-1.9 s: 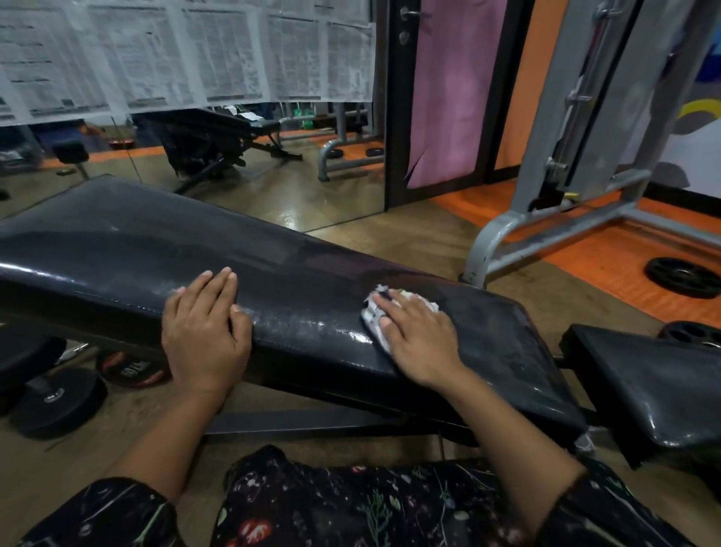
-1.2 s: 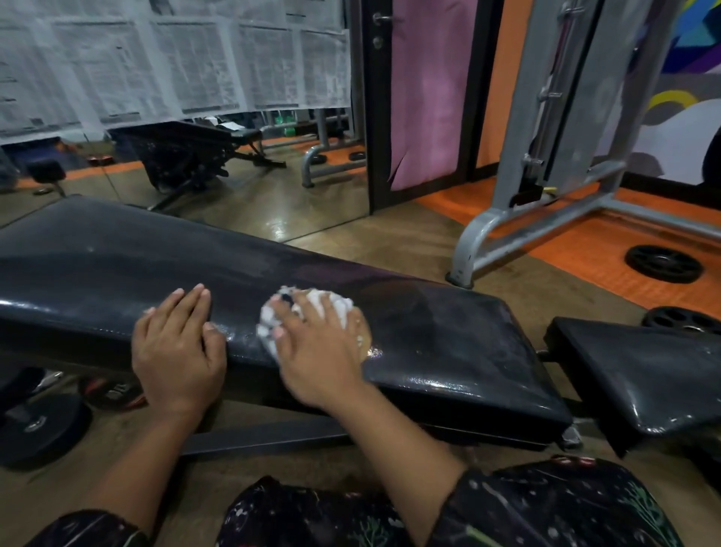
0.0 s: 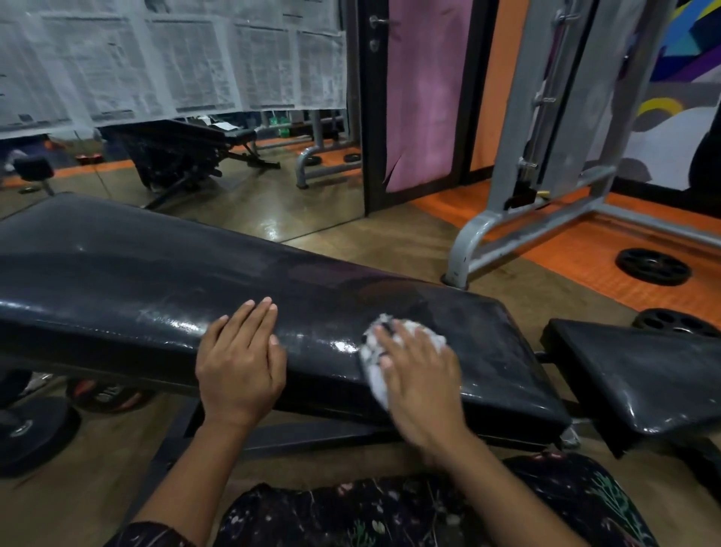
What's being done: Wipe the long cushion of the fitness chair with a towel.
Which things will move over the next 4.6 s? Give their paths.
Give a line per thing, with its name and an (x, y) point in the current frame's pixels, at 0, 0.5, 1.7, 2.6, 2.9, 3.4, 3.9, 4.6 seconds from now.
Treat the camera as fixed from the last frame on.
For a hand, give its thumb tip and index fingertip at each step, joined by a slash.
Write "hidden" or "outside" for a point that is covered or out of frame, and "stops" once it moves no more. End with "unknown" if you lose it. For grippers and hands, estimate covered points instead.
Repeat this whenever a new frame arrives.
white patterned towel: (394, 348) (386, 339) (340, 307) (386, 297) (380, 329) (387, 317) (393, 305) (388, 284)
left hand: (271, 329)/(267, 306) (271, 330)/(266, 306) (270, 331)/(266, 304) (273, 329)/(267, 306) (272, 331)/(267, 305) (272, 330)/(268, 304) (274, 330)/(270, 305) (283, 298)/(282, 301)
right hand: (390, 355)/(380, 325) (379, 338)/(366, 315) (323, 311)/(319, 288) (367, 293)/(364, 277) (375, 331)/(362, 306) (378, 316)/(367, 298) (387, 306)/(375, 289) (374, 277)/(371, 266)

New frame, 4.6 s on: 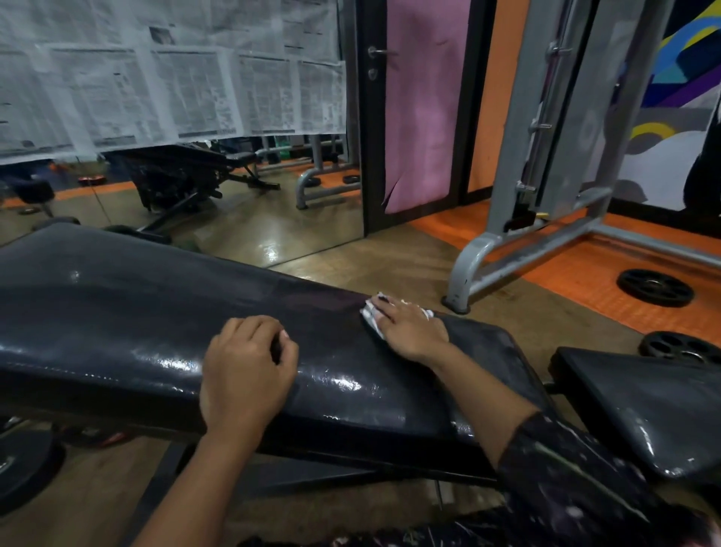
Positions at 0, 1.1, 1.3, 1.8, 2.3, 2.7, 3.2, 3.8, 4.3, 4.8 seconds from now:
white patterned towel: (390, 314) (375, 311) (362, 376) (368, 374) (380, 344) (363, 337) (368, 356) (402, 346) (422, 334) (438, 336)
left hand: (281, 334)/(280, 336) (278, 336)/(278, 341) (277, 338)/(277, 341) (282, 341)/(281, 344) (304, 366)/(297, 346) (304, 367)/(298, 347) (315, 356)/(306, 347) (312, 358)/(304, 350) (313, 361)/(306, 350) (318, 363)/(316, 350)
right hand: (375, 307)/(372, 295) (357, 311)/(353, 297) (357, 391)/(335, 360) (368, 387)/(346, 354) (373, 352)/(355, 328) (348, 344)/(334, 319) (360, 373)/(338, 341) (400, 352)/(381, 330) (414, 337)/(400, 319) (430, 338)/(417, 321)

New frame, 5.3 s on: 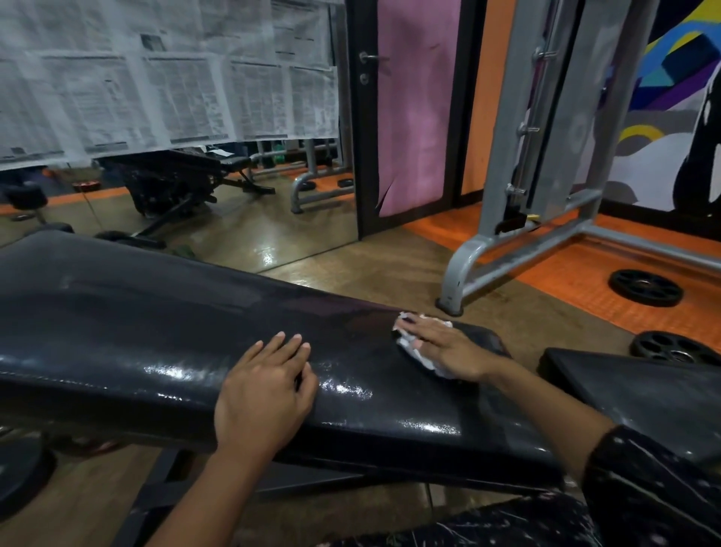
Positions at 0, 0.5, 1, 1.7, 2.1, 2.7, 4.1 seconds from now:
white patterned towel: (420, 339) (452, 360) (437, 366) (411, 369) (439, 366) (428, 386) (458, 372)
right hand: (411, 339)/(399, 322) (445, 362)/(425, 342) (423, 363)/(412, 342) (395, 373)/(385, 347) (419, 364)/(412, 343) (413, 386)/(400, 357) (445, 372)/(435, 349)

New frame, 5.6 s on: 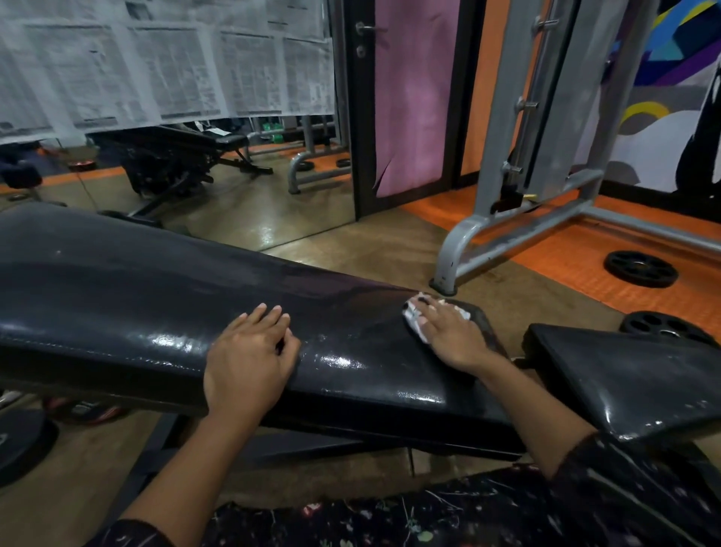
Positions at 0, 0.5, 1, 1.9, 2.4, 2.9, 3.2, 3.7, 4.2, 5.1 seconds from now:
white patterned towel: (430, 315) (423, 312) (442, 307) (426, 299) (431, 304) (429, 316) (430, 371) (407, 372) (406, 374) (404, 359)
left hand: (283, 332)/(281, 326) (284, 330)/(281, 322) (283, 331)/(282, 323) (285, 332)/(282, 324) (286, 334)/(283, 326) (285, 334)/(281, 329) (284, 335)/(283, 330) (285, 336)/(283, 332) (284, 337)/(280, 332) (289, 351)/(284, 335)
right hand: (418, 314)/(410, 300) (414, 312)/(406, 298) (432, 308)/(425, 296) (410, 294)/(408, 285) (417, 301)/(413, 290) (413, 319)/(409, 301) (421, 375)/(408, 346) (398, 375)/(387, 341) (394, 384)/(384, 345) (391, 362)/(380, 331)

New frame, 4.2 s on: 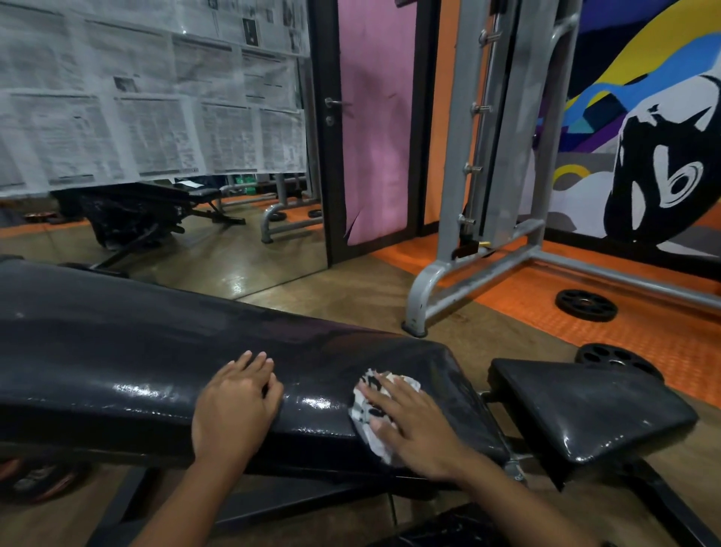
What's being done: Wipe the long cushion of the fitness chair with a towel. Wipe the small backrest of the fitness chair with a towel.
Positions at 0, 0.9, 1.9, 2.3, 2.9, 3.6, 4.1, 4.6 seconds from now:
white patterned towel: (383, 408) (381, 394) (329, 410) (375, 412) (458, 416) (467, 394) (562, 384) (568, 421)
left hand: (270, 379)/(265, 376) (275, 392)/(268, 379) (276, 392)/(269, 378) (277, 391)/(268, 379) (278, 394)/(268, 379) (451, 399)/(456, 367) (527, 412)/(527, 394) (522, 431)/(502, 401)
right hand: (373, 418)/(362, 383) (369, 398)/(358, 370) (321, 419)/(308, 386) (370, 421)/(353, 387) (455, 408)/(441, 382) (443, 413)/(431, 383) (563, 381)/(549, 365) (561, 434)/(551, 405)

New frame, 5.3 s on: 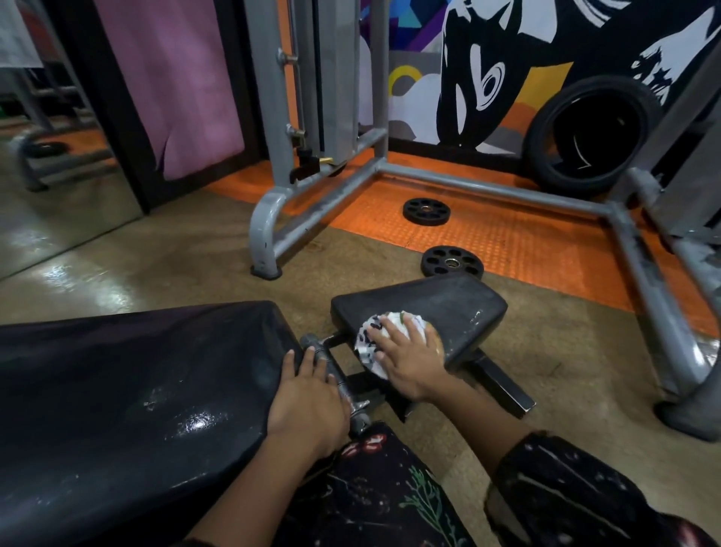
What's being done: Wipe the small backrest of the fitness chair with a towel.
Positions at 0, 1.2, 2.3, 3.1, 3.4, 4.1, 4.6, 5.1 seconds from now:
white patterned towel: (389, 339) (373, 324) (366, 305) (384, 306) (393, 314) (377, 302) (390, 320) (412, 344)
left hand: (350, 389)/(331, 362) (399, 331)/(391, 308) (397, 309)/(397, 291) (408, 313)/(401, 291) (415, 327)/(419, 305) (397, 308)/(397, 289) (415, 338)/(419, 312) (438, 369)/(446, 340)
right hand: (376, 350)/(368, 328) (468, 333)/(485, 341) (462, 344)/(481, 339) (463, 344)/(481, 337) (463, 344)/(482, 336) (461, 344)/(480, 336) (462, 341)/(481, 334) (474, 324)/(488, 308)

